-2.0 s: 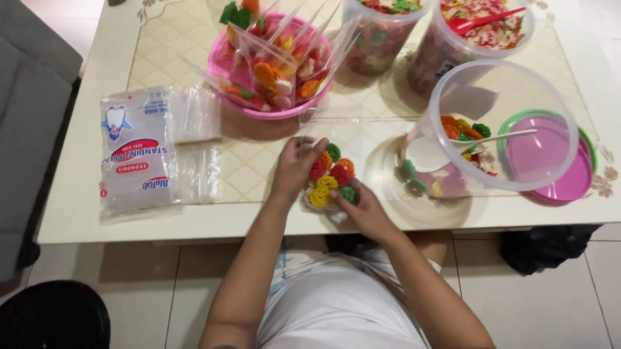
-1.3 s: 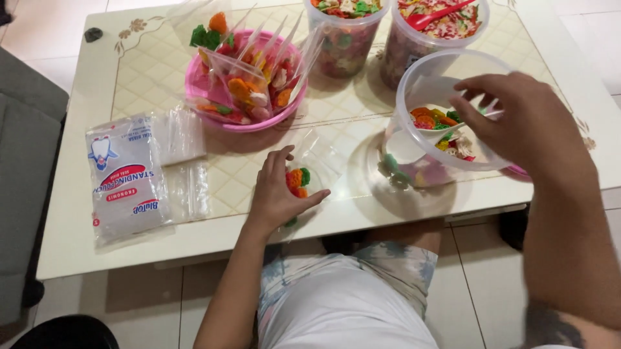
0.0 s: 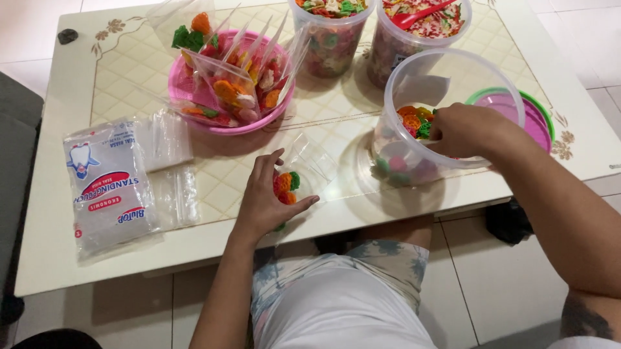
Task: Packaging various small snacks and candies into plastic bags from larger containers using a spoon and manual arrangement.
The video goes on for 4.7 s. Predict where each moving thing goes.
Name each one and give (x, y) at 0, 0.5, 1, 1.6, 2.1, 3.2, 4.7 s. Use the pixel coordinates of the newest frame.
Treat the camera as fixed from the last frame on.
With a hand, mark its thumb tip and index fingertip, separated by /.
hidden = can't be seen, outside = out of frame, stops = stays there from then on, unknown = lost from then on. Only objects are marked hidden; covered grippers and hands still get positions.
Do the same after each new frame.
clear zip pouch: (294, 180) (294, 181) (311, 192) (315, 197) (297, 181) (303, 177) (290, 185)
white plastic spoon: (423, 142) (445, 125) (434, 123) (392, 133) (437, 139) (457, 113) (426, 139)
red flower-shaped cracker: hidden (410, 130) (389, 134) (319, 177) (299, 162) (308, 158) (301, 175)
green flower-shaped cracker: hidden hidden hidden hidden hidden (410, 121) (300, 190)
left hand: (316, 200)/(285, 150) (315, 200)/(286, 150) (334, 215)/(303, 157) (340, 218)/(308, 161) (317, 202)/(288, 148) (325, 200)/(298, 139) (310, 197)/(291, 154)
right hand: (431, 146)/(449, 153) (448, 127)/(458, 143) (447, 124)/(455, 141) (395, 133)/(425, 142) (441, 143)/(440, 143) (473, 113)/(485, 127) (402, 187)/(395, 174)

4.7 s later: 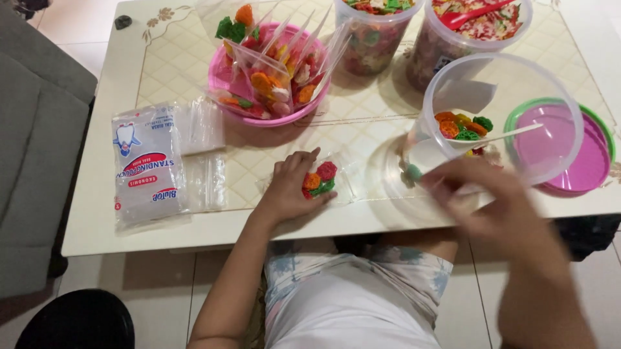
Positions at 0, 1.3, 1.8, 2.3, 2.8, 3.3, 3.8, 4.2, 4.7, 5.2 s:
clear zip pouch: (315, 179) (320, 177) (318, 179) (311, 184) (314, 184) (319, 191) (316, 194) stops
red flower-shaped cracker: (327, 171) (313, 155) (310, 156) (299, 163) (305, 166) (309, 171) (307, 174) stops
green flower-shaped cracker: (325, 186) (334, 156) (332, 157) (323, 161) (326, 164) (331, 170) stops
left hand: (334, 194)/(320, 149) (318, 177)/(313, 153) (319, 173)/(313, 155) (316, 165)/(314, 152) (314, 156)/(317, 154) (308, 153)/(311, 157) (311, 157)/(313, 157) (310, 155)/(310, 159) (316, 159)/(315, 160) (319, 161)/(318, 160)
right hand: (433, 194)/(427, 180) (316, 184)/(329, 177) (316, 185)/(334, 183) (309, 192)/(323, 186) (318, 161)/(319, 169) (318, 150)/(321, 153) (315, 153)/(320, 155) (315, 153)/(318, 156) (315, 156)/(317, 157) (316, 159)/(319, 159)

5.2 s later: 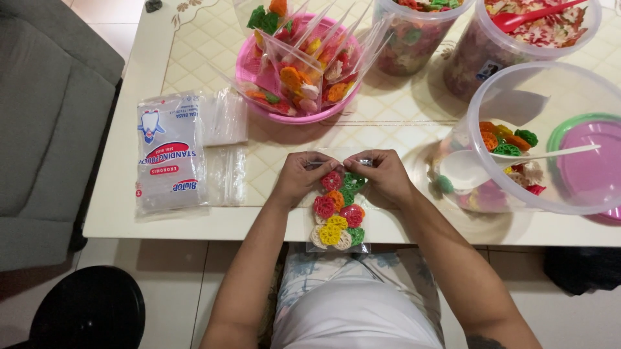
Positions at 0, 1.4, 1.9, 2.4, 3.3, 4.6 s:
clear zip pouch: (339, 202) (341, 201) (341, 196) (339, 196) (344, 196) (241, 9)
red flower-shaped cracker: (331, 180) (333, 179) (332, 174) (331, 174) (334, 177) outside
green flower-shaped cracker: (354, 180) (355, 179) (354, 174) (354, 176) (357, 176) outside
left hand: (343, 165)/(342, 164) (339, 162)/(339, 162) (326, 152)/(332, 157) (324, 150)/(330, 158) (328, 148)/(333, 162) outside
right hand: (341, 163)/(343, 163) (340, 161)/(343, 162) (348, 151)/(347, 162) (353, 153)/(349, 162) (352, 152)/(352, 166) (387, 131)/(348, 159)

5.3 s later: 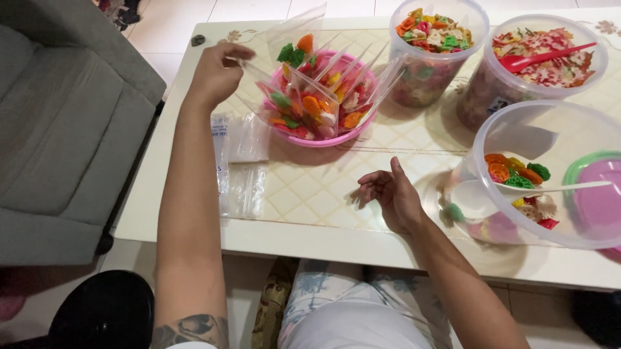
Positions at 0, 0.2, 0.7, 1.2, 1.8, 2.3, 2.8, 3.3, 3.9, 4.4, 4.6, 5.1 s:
clear zip pouch: hidden hidden hidden (243, 189) (260, 199) (347, 195) (352, 193) (338, 205) (340, 220) (352, 210) (337, 203) (337, 201)
left hand: (234, 75)/(256, 54) (204, 87)/(212, 59) (201, 204)/(151, 196) (231, 207)/(163, 194) (227, 206)/(165, 195) (261, 214)/(230, 198) (233, 200)/(231, 202) (298, 233)/(308, 192) (305, 203)/(294, 175) (342, 218)/(323, 177) (333, 205)/(323, 169) (364, 238)/(352, 166)
right hand: (394, 158)/(361, 182) (390, 159)/(360, 184) (330, 203)/(330, 192) (252, 229)/(235, 208) (266, 246)/(262, 227) (348, 225)/(359, 200) (350, 222)/(362, 199) (342, 268)/(342, 224) (366, 216)/(360, 214) (373, 206)/(370, 208) (356, 208)/(360, 208) (353, 197)/(365, 208)

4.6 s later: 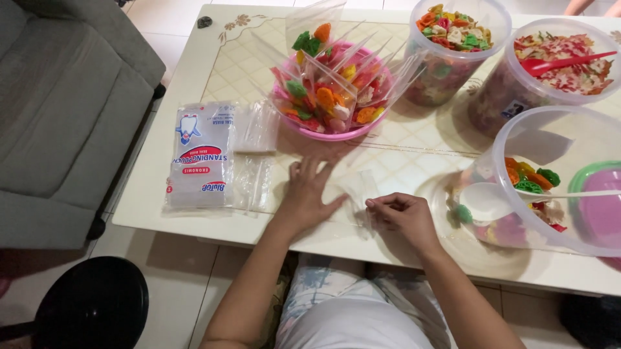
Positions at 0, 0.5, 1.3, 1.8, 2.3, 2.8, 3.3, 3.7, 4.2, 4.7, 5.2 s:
clear zip pouch: (349, 199) (348, 196) (342, 193) (346, 193) (343, 197) (341, 198) (346, 199) (347, 198) (346, 198) (346, 198) (368, 184)
left hand: (345, 200)/(337, 163) (376, 235)/(366, 161) (364, 220)/(366, 164) (370, 224)/(370, 174) (372, 232)/(373, 179) (364, 224)/(369, 177) (373, 227)/(370, 175) (363, 223)/(371, 176) (363, 223)/(369, 177) (362, 227)/(366, 172) (391, 207)/(378, 158)
right hand: (368, 204)/(372, 204) (364, 193)/(376, 205) (358, 206)/(357, 201) (357, 208)/(361, 211) (354, 214)/(374, 226) (353, 217)/(363, 220) (351, 221)/(358, 190) (353, 220)/(359, 193) (352, 220)/(358, 193) (362, 211)/(361, 204) (535, 204)/(527, 207)

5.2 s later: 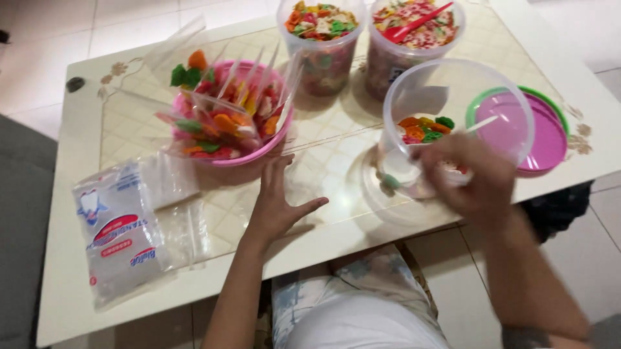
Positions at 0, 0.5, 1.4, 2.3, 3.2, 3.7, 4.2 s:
white plastic spoon: (427, 150) (442, 151) (441, 144) (459, 113) (467, 96) (440, 152) (456, 127)
orange flower-shaped cracker: hidden hidden hidden (409, 121) hidden hidden (286, 204)
red flower-shaped cracker: hidden hidden hidden hidden hidden (396, 172) (407, 133)
left hand: (324, 202)/(295, 161) (334, 209)/(310, 156) (330, 198)/(299, 153) (330, 199)/(295, 150) (329, 208)/(294, 158) stops
right hand: (425, 156)/(420, 161) (441, 150)/(454, 155) (444, 139)/(457, 145) (478, 112)/(488, 121) (470, 101)/(500, 112) (444, 147)/(459, 154) (467, 125)/(485, 137)

